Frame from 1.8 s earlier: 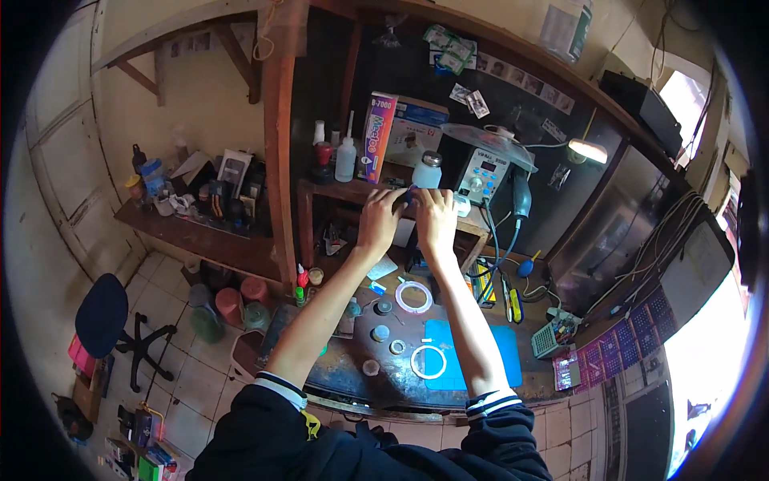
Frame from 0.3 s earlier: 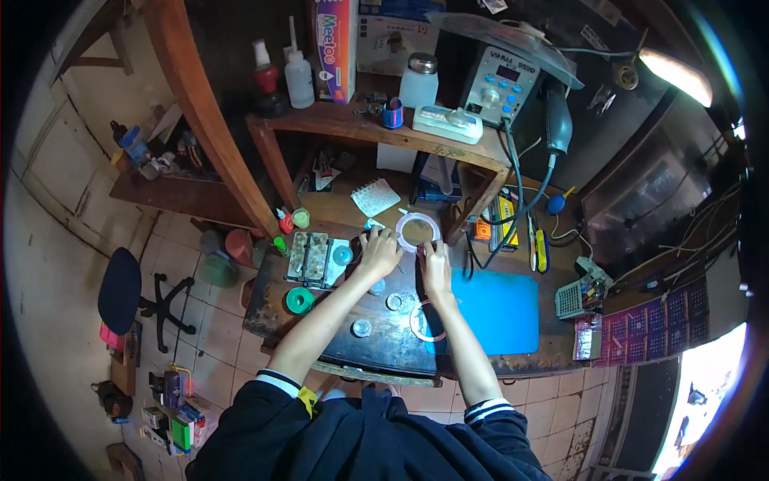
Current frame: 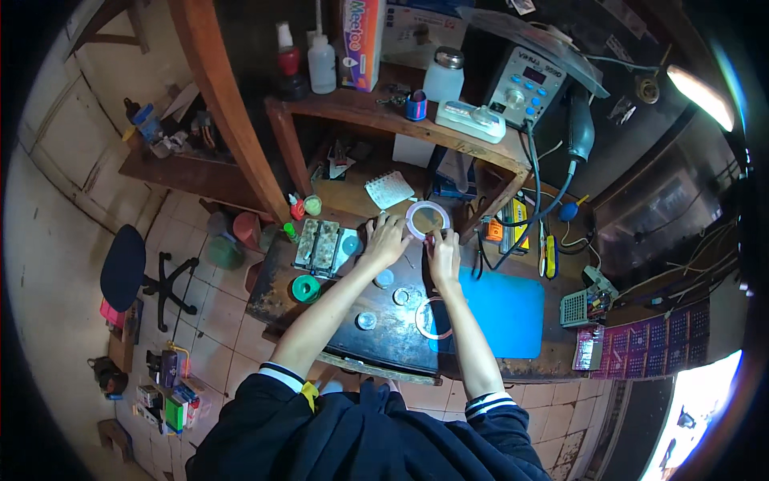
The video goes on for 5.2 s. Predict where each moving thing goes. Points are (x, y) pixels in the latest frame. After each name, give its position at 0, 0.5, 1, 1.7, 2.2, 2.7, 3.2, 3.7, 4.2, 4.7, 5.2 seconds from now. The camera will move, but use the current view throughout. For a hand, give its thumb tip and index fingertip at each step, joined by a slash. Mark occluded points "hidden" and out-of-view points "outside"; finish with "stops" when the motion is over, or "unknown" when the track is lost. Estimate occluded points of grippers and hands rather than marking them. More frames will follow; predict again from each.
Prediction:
small dark-lidded jar: (390, 245) (390, 245) (394, 244) (403, 208) (404, 210) (406, 207) (431, 216) stops
small white notepad: (389, 190) (389, 190) (389, 190) (389, 190) (396, 191) (394, 189) (401, 190) (412, 186) stops
thin white tape ring: (435, 317) (435, 317) (435, 317) (435, 317) (435, 317) (435, 317) (435, 317) (435, 317) (435, 317) (437, 314) (436, 289)
left hand: (409, 238)/(402, 221) (363, 255)/(362, 236) (383, 254)/(388, 234) (399, 222)/(398, 203) (382, 208)/(382, 190) (381, 206)/(379, 189) (388, 207)/(389, 198) (398, 203)/(402, 193) (409, 234)/(413, 217) (415, 326)/(415, 308) (420, 306)/(420, 287)
right hand: (433, 243)/(435, 235) (399, 256)/(410, 231) (396, 258)/(408, 241) (403, 222)/(414, 205) (405, 224)/(417, 207) (405, 217)/(420, 203) (427, 224)/(443, 214) (428, 230)/(444, 218) (448, 254)/(455, 234) (454, 317)/(461, 303) (452, 292)/(460, 278)

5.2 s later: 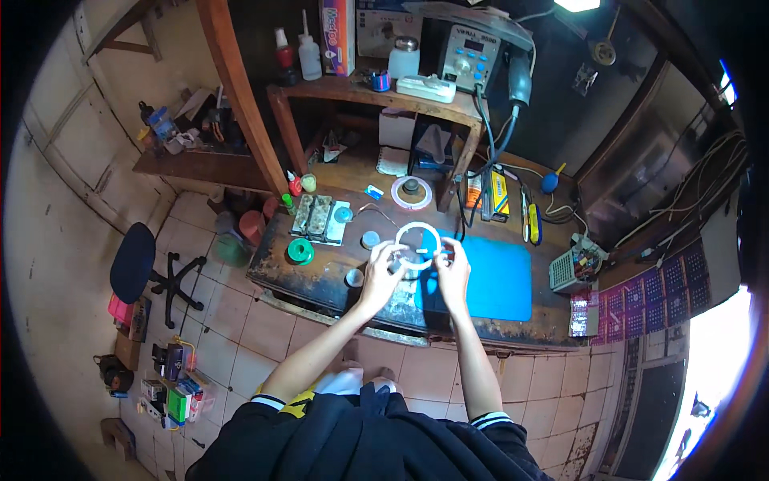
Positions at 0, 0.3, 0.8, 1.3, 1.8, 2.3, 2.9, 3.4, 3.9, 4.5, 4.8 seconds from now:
thin white tape ring: (417, 245) (406, 199) (414, 194) stops
small white stick: hidden hidden hidden (422, 256) (422, 249) (439, 121) (467, 108) (458, 100) stops
small tape roll: (388, 256) (388, 256) (388, 256) (388, 256) (388, 256) (388, 256) (388, 256) (388, 256) (390, 257) (397, 199) (391, 171)
left hand: (406, 267)/(404, 248) (399, 208)/(398, 195) (409, 201)/(408, 191) (415, 253)/(420, 239) (419, 251)/(418, 241) (430, 130)/(424, 123) (460, 118)/(457, 105) (396, 161)/(398, 152) (381, 269)/(384, 250) (392, 211)/(392, 192) (389, 183)/(386, 169)
right hand: (436, 254)/(442, 240) (421, 219)/(429, 201) (426, 216)/(435, 196) (432, 263)/(437, 248) (427, 253)/(433, 245) (447, 136)/(450, 118) (471, 129)/(471, 111) (442, 182)/(436, 161) (392, 274)/(400, 253) (401, 215)/(408, 195) (398, 182)/(402, 169)

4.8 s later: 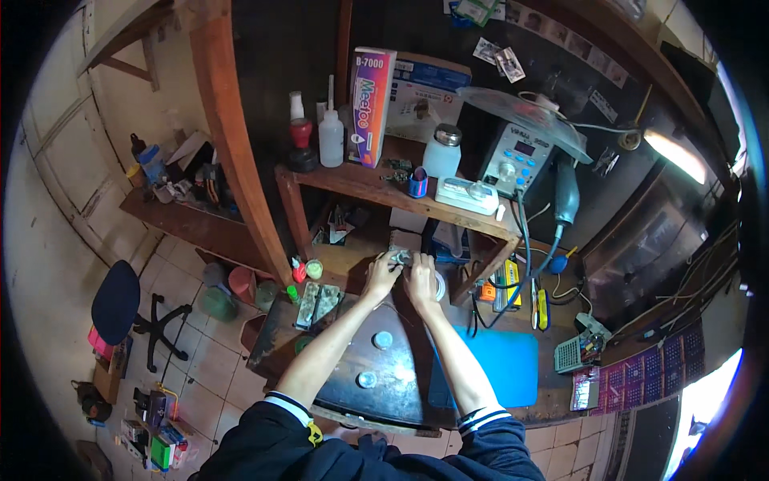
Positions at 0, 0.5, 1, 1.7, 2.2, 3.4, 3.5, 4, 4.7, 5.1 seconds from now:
round tin with blue-grey lid: (382, 340) (382, 340) (383, 337) (395, 322) (399, 261) (401, 254) stops
small light-blue spool: (352, 307) (352, 307) (352, 307) (352, 307) hidden hidden hidden (352, 301) (358, 306) (367, 295)
left hand: (398, 267)/(395, 251) (400, 259)/(395, 243) (377, 330)/(380, 314) (389, 328)/(388, 308) (394, 270)/(391, 253) (364, 281)/(368, 265) (346, 294)/(349, 278) (339, 310)/(340, 291) (349, 312)/(353, 298) (369, 301)/(370, 288)
right hand: (408, 268)/(413, 256) (412, 262)/(411, 253) (393, 342)/(397, 317) (397, 333)/(403, 308) (401, 276)/(407, 252) (381, 290)/(383, 273) (365, 298)/(368, 273) (358, 312)/(362, 292) (358, 320)/(369, 302) (366, 311)/(379, 288)

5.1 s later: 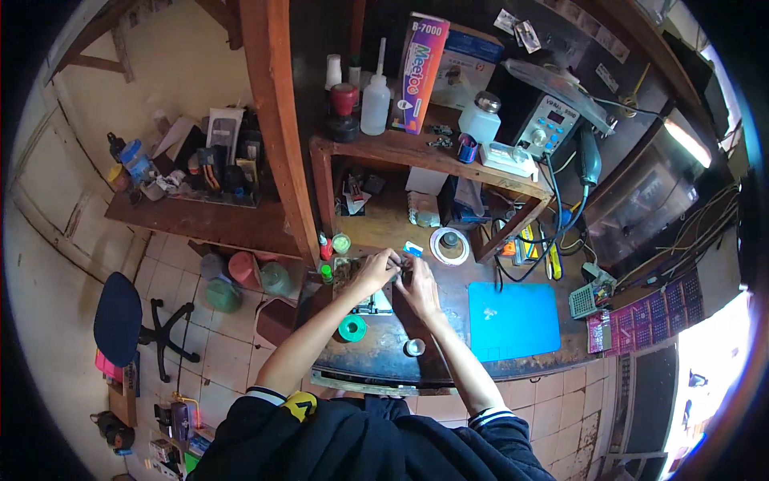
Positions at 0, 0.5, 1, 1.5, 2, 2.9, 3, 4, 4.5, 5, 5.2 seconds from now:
small light-blue spool: (398, 263) (403, 251) (423, 217) (418, 216) hidden hidden hidden hidden hidden hidden hidden
round silver tin: (415, 348) (415, 348) (415, 348) (415, 348) (415, 348) (422, 315) (423, 308) (419, 231) stops
left hand: (398, 269)/(397, 256) (402, 245)/(399, 232) (418, 220)/(416, 209) (408, 218)/(417, 205) (399, 285)/(409, 268) (414, 321)/(412, 304) (415, 314)/(412, 297) (412, 235)/(417, 226) (387, 263)/(390, 253) (324, 338)/(314, 325) (332, 333)/(322, 320)
right hand: (397, 279)/(408, 255) (403, 269)/(416, 247) (426, 221)/(437, 214) (426, 228)/(433, 213) (427, 294)/(428, 277) (421, 322)/(427, 299) (422, 316)/(427, 293) (424, 241)/(427, 226) (423, 257)/(425, 248) (368, 328)/(368, 300) (357, 337)/(355, 306)

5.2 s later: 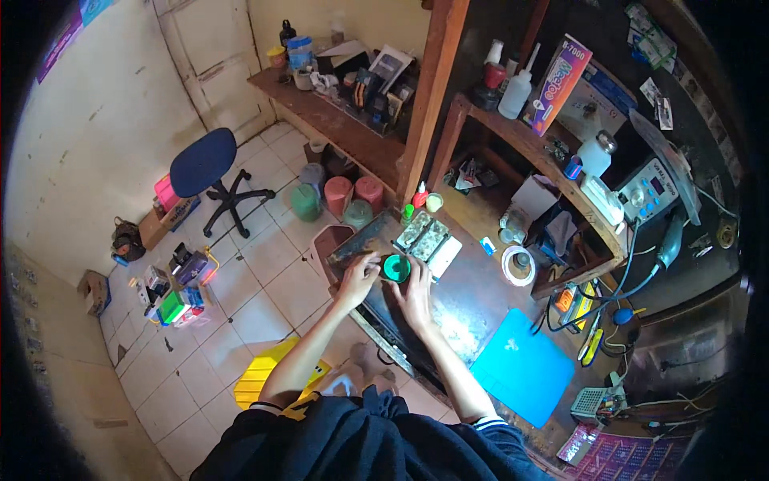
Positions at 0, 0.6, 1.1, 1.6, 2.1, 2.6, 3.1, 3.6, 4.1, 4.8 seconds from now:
green solder spool: (395, 268) (428, 254) (482, 225) (489, 206) (495, 199) stops
small green-capped bottle: (407, 213) (407, 213) (407, 213) (407, 213) (407, 213) (411, 214) (448, 212) (498, 213) stops
left hand: (376, 269)/(377, 253) (419, 261)/(419, 243) (474, 230)/(466, 218) (479, 220)/(476, 204) (469, 226)/(471, 206) (399, 227)/(398, 211) (436, 221)/(439, 207) (487, 223)/(490, 209) (487, 220)/(489, 208) (398, 252)/(400, 241)
right hand: (394, 284)/(412, 256) (426, 272)/(440, 247) (480, 241)/(498, 229) (487, 225)/(500, 211) (473, 232)/(490, 216) (411, 228)/(423, 209) (445, 223)/(453, 212) (491, 224)/(503, 213) (491, 223)/(506, 211) (437, 263)/(441, 251)

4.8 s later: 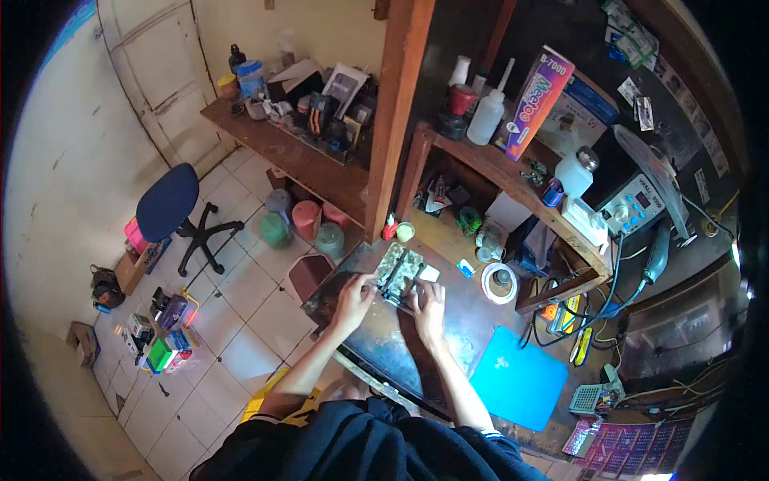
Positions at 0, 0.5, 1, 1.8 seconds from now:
right hand: (415, 293)/(418, 279) (392, 279)/(397, 268) (423, 287)/(430, 286) (407, 310)/(413, 304)

